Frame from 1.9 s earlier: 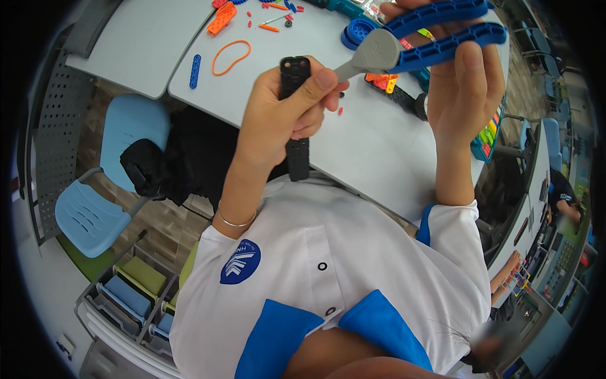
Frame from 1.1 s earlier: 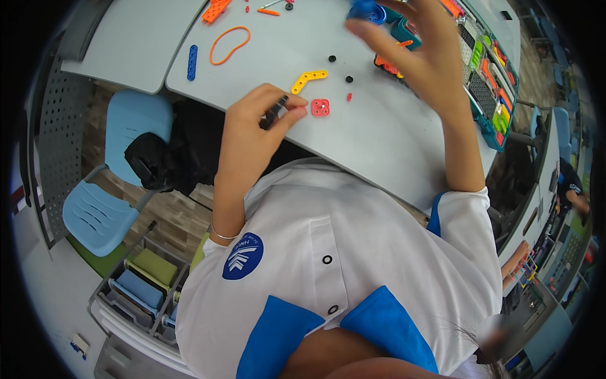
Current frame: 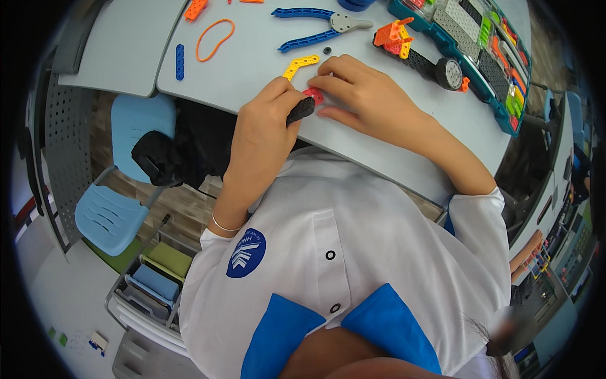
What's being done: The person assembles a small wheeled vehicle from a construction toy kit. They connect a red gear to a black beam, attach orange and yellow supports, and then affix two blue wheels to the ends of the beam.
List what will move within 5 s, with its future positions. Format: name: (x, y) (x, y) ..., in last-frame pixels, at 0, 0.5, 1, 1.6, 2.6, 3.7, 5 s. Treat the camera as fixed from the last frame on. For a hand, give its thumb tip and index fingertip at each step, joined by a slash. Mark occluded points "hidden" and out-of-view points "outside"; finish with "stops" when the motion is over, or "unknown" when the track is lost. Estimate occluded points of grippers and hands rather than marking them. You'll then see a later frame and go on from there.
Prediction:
long black perforated beam: (301, 110) (319, 109) (287, 104) (297, 85) (311, 93) (420, 52) (464, 95)
red square connector with metal axle: (313, 96) (315, 96) (310, 98) (312, 102) (357, 97) (447, 77) (440, 45)
left hand: (309, 109)/(299, 100) (296, 114)/(303, 97) (306, 108)/(292, 101) (306, 111)/(291, 100) (269, 54)/(299, 37) (383, 45)/(384, 21) (404, 77)/(417, 36)
right hand: (326, 110)/(321, 87) (323, 107)/(322, 94) (318, 109)/(320, 94) (325, 107)/(321, 96) (370, 92)/(358, 93) (450, 64)/(455, 76) (452, 55)/(422, 27)

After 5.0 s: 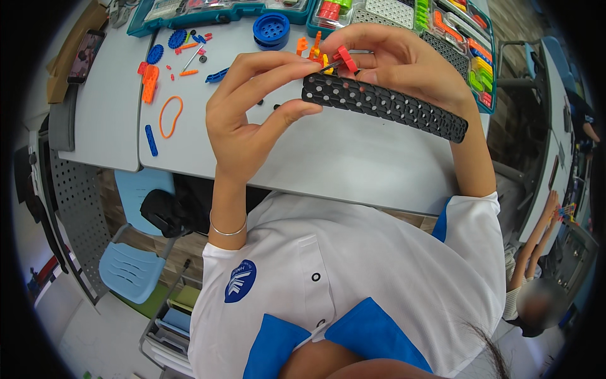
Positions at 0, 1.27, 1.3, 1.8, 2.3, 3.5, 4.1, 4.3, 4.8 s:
long black perforated beam: (388, 104) (391, 112) (389, 113) (387, 123) (387, 105) (362, 105) (358, 86) (366, 30) (341, 69)
red square connector with metal axle: (347, 60) (343, 92) (344, 93) (348, 99) (336, 85) (334, 92) (325, 68) (320, 68) (310, 71)
black chassis with orange supports and wheel: (320, 57) (320, 57) (320, 57) (320, 57) (320, 57) (320, 57) (320, 57) (320, 57) (327, 85)
left hand: (319, 111)/(312, 67) (317, 122)/(321, 88) (318, 123)/(323, 89) (324, 126)/(331, 94) (318, 121)/(310, 83) (320, 117)/(316, 85) (306, 77)/(300, 54) (304, 64)/(292, 31) (300, 88)/(297, 55)
right hand: (358, 67)/(323, 49) (383, 107)/(343, 110) (379, 114)/(344, 112) (360, 125)/(348, 120) (342, 85)/(323, 99) (351, 109)/(335, 86) (359, 94)/(338, 58) (365, 48)/(355, 18) (342, 83)/(326, 52)

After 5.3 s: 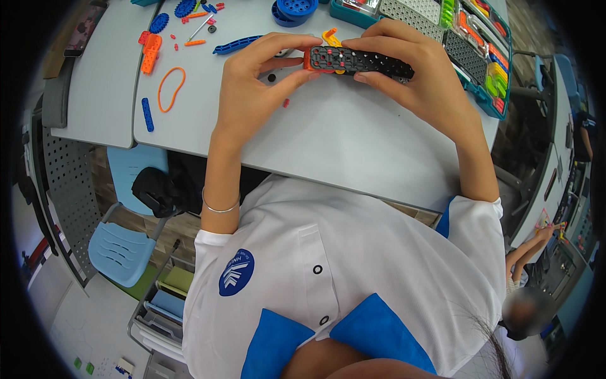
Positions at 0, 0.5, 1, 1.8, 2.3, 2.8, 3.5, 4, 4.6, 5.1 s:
long black perforated beam: (363, 62) (375, 46) (304, 132) (301, 141) (302, 155) (301, 160) (307, 167) (298, 152) (277, 120) (277, 119)
red square connector with metal axle: (329, 60) hidden hidden (269, 135) (274, 143) (279, 146) (289, 153) (276, 144) (237, 119) (238, 120)
black chassis with orange supports and wheel: (341, 71) (345, 64) (358, 58) stops
small red pin: (286, 102) (286, 102) (286, 102) (285, 128) (289, 140) hidden hidden hidden hidden hidden
left hand: (313, 73)/(318, 40) (310, 70)/(311, 36) (269, 146)/(268, 118) (263, 154)/(260, 137) (267, 155)/(260, 131) (275, 160)/(267, 132) (284, 167)/(277, 141) (264, 161)/(248, 134) (198, 112)/(206, 98) (180, 48)/(176, 42)
right hand: (364, 76)/(348, 44) (369, 70)/(360, 30) (315, 145)/(297, 121) (297, 126)/(291, 120) (298, 141)/(290, 127) (304, 146)/(283, 122) (306, 156)/(291, 131) (307, 161)/(291, 156) (299, 138)/(293, 144) (300, 139)/(294, 145)

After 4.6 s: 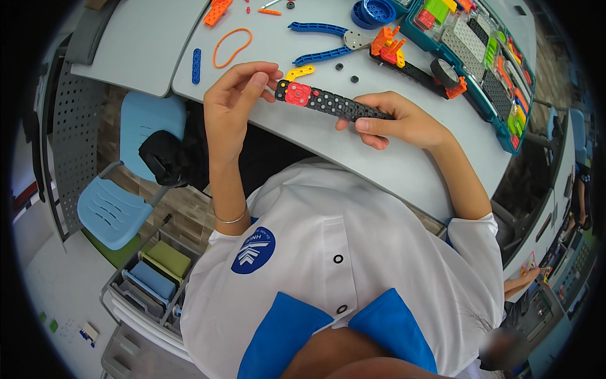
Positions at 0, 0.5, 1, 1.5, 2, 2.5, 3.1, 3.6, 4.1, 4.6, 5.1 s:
long black perforated beam: (336, 105) (337, 104) (341, 87) (341, 87) (342, 89) (338, 95) (348, 82) (349, 80) (348, 83) (345, 85) (355, 94)
red square connector with metal axle: (297, 94) (299, 95) (308, 60) (309, 61) (311, 61) (305, 73) (314, 58) (316, 56) (316, 65) (316, 74) (316, 84)
yellow angled beam: (297, 73) (297, 73) (297, 73) (297, 73) (297, 73) (297, 73) (282, 67) (322, 72) (323, 67) (336, 64) (349, 63)
small red pin: (248, 9) (248, 1) (332, 67) (327, 70) (329, 71) (322, 82) (332, 67) (332, 66) (330, 69) hidden hidden
left hand: (262, 75)/(271, 65) (248, 14)/(245, 7) (306, 79)/(310, 64) (312, 84)/(313, 73) (318, 79)/(319, 71) (317, 88)/(303, 79) (271, 78)/(264, 73) (302, 85)/(297, 67) (314, 68)/(318, 58) (328, 56)/(334, 50) (338, 49)/(335, 46)
right hand: (356, 127)/(343, 132) (357, 128)/(344, 133) (352, 115)/(339, 111) (349, 116)/(343, 106) (349, 116)/(354, 109) (350, 119)/(350, 106) (356, 109)/(357, 97) (359, 106)/(351, 93) (357, 109)/(353, 100) (358, 109)/(349, 102) (364, 113)/(366, 84)

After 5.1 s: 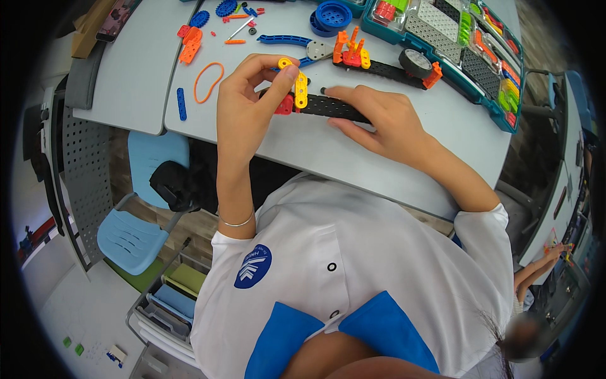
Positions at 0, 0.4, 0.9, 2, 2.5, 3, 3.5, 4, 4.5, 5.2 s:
long black perforated beam: (324, 106) (367, 57) (390, 36) (385, 38) (384, 44) (382, 43) (388, 34) (398, 26) (400, 23) (393, 35)
yellow angled beam: (298, 81) (287, 29) (342, 4) (375, 18) (377, 24) (377, 24) (384, 13) (388, 5) (382, 6) (374, 7)
left hand: (295, 67)/(295, 64) (278, 11)/(277, 15) outside (401, 18)/outside (409, 28)/(401, 4) (411, 26)/(401, 9) (392, 3)/(388, 1) outside outside (377, 22)/(386, 8)
right hand: (336, 123)/(332, 94) (403, 72)/(405, 74) (427, 42)/(421, 63) (420, 39)/(414, 58) (423, 43)/(423, 66) (419, 43)/(416, 60) (426, 39)/(415, 42) (431, 27)/(436, 56) (430, 33)/(423, 50) (418, 42)/(411, 39)

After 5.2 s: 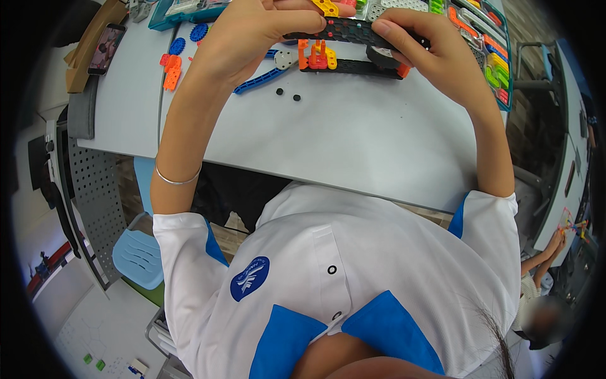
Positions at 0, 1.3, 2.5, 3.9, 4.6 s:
long black perforated beam: (352, 30) (355, 50) (336, 77) (324, 50) (331, 62)
red square connector with metal axle: hidden hidden hidden (300, 86) (316, 93)
yellow angled beam: (325, 7) (328, 29) (311, 55) (327, 85) (342, 96)
black chassis with orange supports and wheel: (353, 65) (347, 67) (292, 73) (353, 94) (333, 122)
left hand: (327, 21)/(339, 5) (304, 75)/(300, 47) (305, 94)/(306, 66) (293, 126)/(278, 89) (306, 130)/(295, 102)
right hand: (379, 31)/(376, 30) (362, 62)/(354, 40) (353, 91)/(335, 65) (350, 85)/(352, 66) (349, 122)/(338, 103)

